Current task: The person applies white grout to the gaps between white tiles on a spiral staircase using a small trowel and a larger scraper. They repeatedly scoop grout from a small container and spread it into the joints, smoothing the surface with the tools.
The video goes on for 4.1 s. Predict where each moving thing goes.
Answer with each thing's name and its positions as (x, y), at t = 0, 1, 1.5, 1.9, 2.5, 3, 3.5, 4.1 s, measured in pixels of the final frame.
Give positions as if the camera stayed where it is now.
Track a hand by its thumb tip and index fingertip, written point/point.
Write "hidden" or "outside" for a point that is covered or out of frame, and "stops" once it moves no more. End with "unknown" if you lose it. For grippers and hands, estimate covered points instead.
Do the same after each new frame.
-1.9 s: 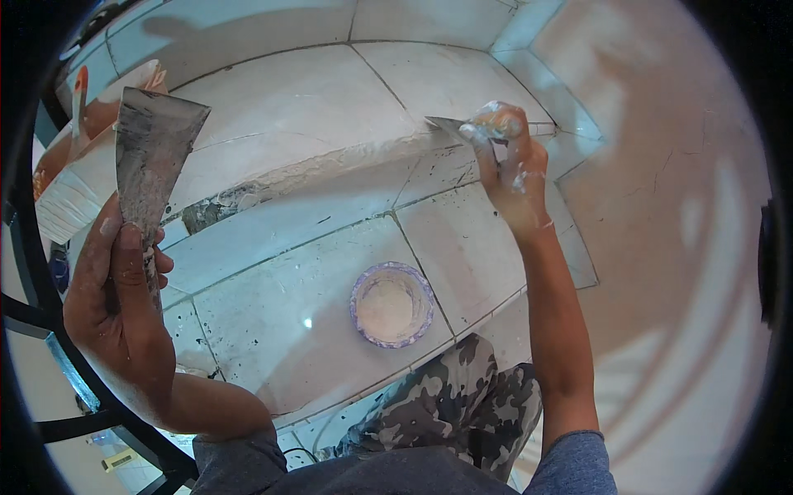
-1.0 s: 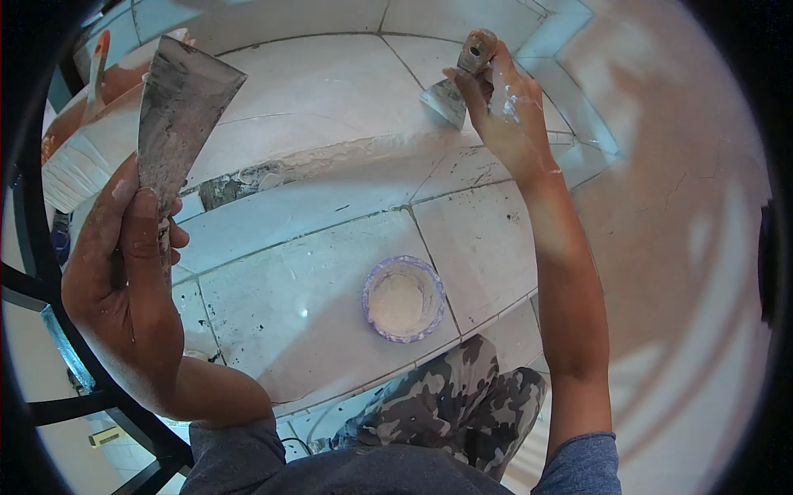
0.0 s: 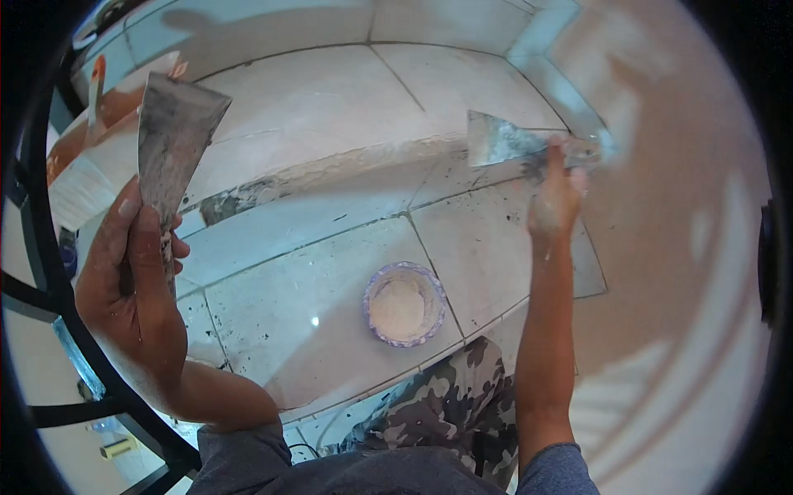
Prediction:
putty knife with yellowish wooden handle: (527, 144) (493, 148) (526, 137) (503, 132) (497, 174) (465, 203) (464, 201) (444, 206)
right hand: (548, 137)/(549, 137) (512, 140)/(508, 141) (541, 127)/(549, 129) (506, 126)/(530, 115) (492, 179)/(510, 177) (454, 212)/(477, 203) (452, 215)/(474, 203) (439, 217)/(459, 206)

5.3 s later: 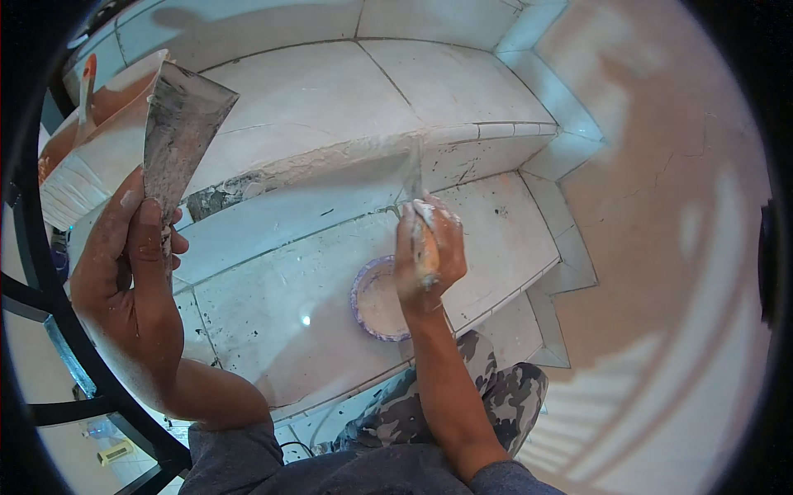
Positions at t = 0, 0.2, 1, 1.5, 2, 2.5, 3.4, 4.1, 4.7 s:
wide metal scraper with dark stained blade: (170, 167) (164, 171) (164, 171) (152, 174) (274, 273) (332, 289) stops
putty knife with yellowish wooden handle: (418, 208) (367, 219) (323, 240) (351, 278) (449, 294) (391, 287) (416, 281) (418, 295) (417, 310)
small purple grout container: (382, 298) (382, 298) (382, 298) (382, 298) (382, 298) (380, 310) (391, 306) (396, 309) (396, 312)
left hand: (143, 216)/(141, 173) (142, 216)/(140, 176) (143, 215)/(137, 175) (151, 206)/(147, 171) (283, 289)/(285, 307) (348, 300)/(344, 299) (348, 300)/(339, 286) (353, 298)/(340, 280) (350, 304)/(335, 278)
right hand: (404, 213)/(421, 206) (355, 231)/(371, 219) (319, 255)/(330, 243) (362, 296)/(375, 277) (458, 295)/(458, 286) (389, 293)/(394, 281) (414, 280)/(420, 274) (423, 293)/(429, 291) (421, 312)/(427, 314)

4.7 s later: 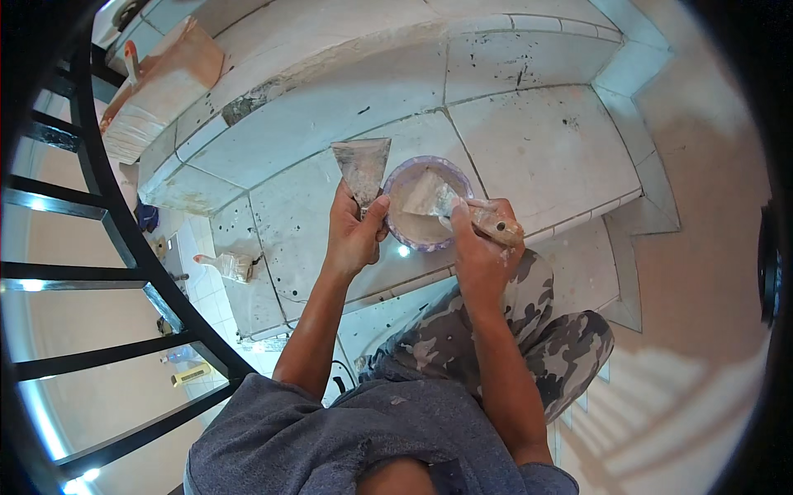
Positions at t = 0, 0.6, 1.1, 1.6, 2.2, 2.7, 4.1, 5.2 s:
wide metal scraper with dark stained blade: (363, 181) (367, 184) (355, 180) (346, 182) (355, 175) (354, 176) (348, 178) (322, 166)
putty knife with yellowish wooden handle: (454, 207) (453, 222) (438, 218) (432, 235) (437, 236) (448, 236) (429, 215) (387, 216)
small purple grout container: (428, 204) (441, 209) (440, 202) (433, 205) (428, 206) (423, 204) (393, 208) (336, 208)
left hand: (386, 198)/(375, 174) (391, 202)/(377, 181) (381, 200)/(367, 184) (377, 203)/(362, 185) (377, 200)/(365, 177) (378, 200)/(365, 175) (369, 200)/(359, 182) (348, 185)/(336, 171)
right hand: (457, 209)/(466, 213) (446, 224)/(461, 227) (432, 223)/(447, 227) (427, 239)/(442, 236) (434, 239)/(444, 233) (439, 245)/(453, 242) (423, 225)/(430, 223) (382, 215)/(386, 208)

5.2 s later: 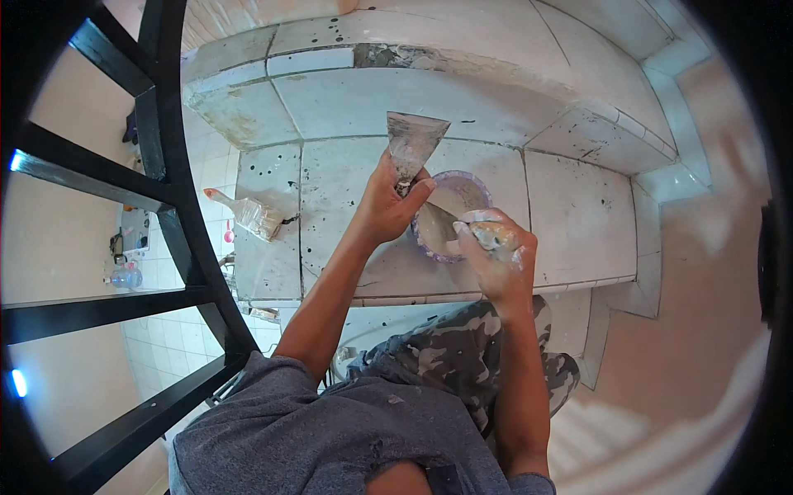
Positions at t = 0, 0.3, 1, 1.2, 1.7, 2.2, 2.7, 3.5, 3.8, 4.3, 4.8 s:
wide metal scraper with dark stained blade: (410, 153) (409, 153) (394, 155) (383, 149) (384, 143) (413, 130) (418, 120) stops
putty knife with yellowish wooden handle: (466, 231) (478, 222) (489, 233) (493, 226) (507, 181) (521, 94) (456, 6) (444, 23) (430, 19) (432, 20) (447, 16)
small purple grout container: (452, 213) (456, 214) (443, 211) (425, 210) (411, 218) stops
left hand: (430, 184)/(422, 165) (432, 182)/(419, 159) (412, 176)/(404, 160) (396, 176)/(391, 164) (372, 152)/(384, 157) (411, 143)/(423, 133) (418, 125)/(427, 121) (421, 122)/(433, 113) stops
right hand: (463, 229)/(466, 223) (481, 217)/(484, 217) (507, 244)/(509, 237) (508, 241)/(511, 229) (525, 199)/(530, 183) (534, 84)/(537, 89) outside (436, 14)/(450, 2) (428, 3)/outside (418, 7)/outside (434, 5)/outside

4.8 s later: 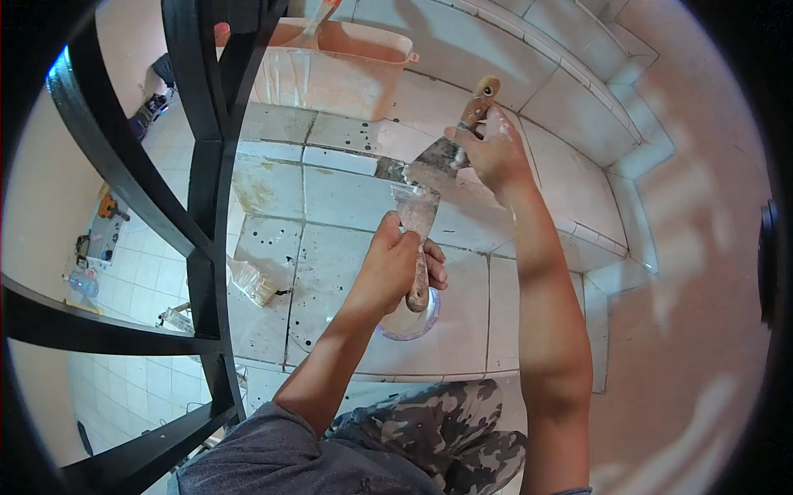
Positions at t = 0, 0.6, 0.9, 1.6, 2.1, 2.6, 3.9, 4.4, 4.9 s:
putty knife with yellowish wooden handle: (456, 140) (457, 140) (444, 146) (452, 148) (470, 147) (466, 146) (472, 145) (474, 207) (467, 195)
right hand: (449, 130)/(466, 118) (452, 130)/(472, 117) (446, 141)/(461, 127) (457, 138)/(474, 127) (462, 140)/(482, 120) (464, 138)/(484, 123) (474, 144)/(496, 120) (467, 207)/(476, 204) (469, 189)/(479, 184)

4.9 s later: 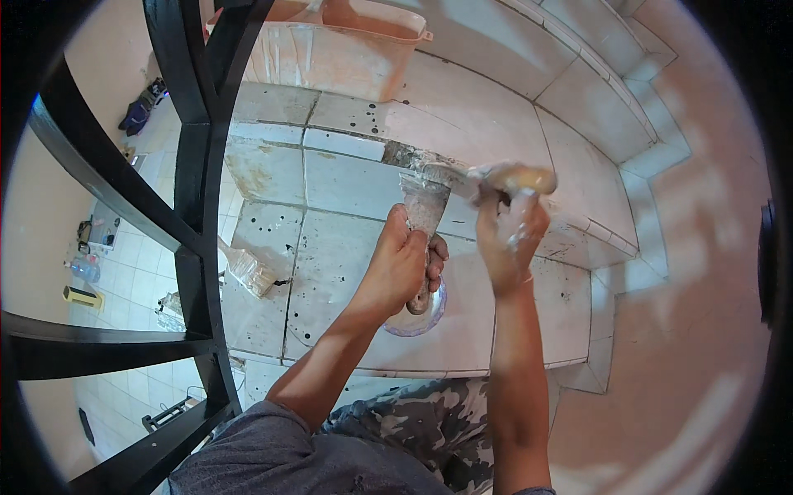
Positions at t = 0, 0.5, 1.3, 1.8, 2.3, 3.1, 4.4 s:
putty knife with yellowish wooden handle: (481, 186) (476, 131) (483, 126) (491, 131) (494, 175) (484, 184) (466, 201)
right hand: (483, 180)/(494, 175) (472, 132)/(486, 122) (481, 120)/(495, 106) (487, 122)/(504, 113) (491, 171)/(503, 163) (479, 179)/(487, 171) (467, 203)/(477, 201)

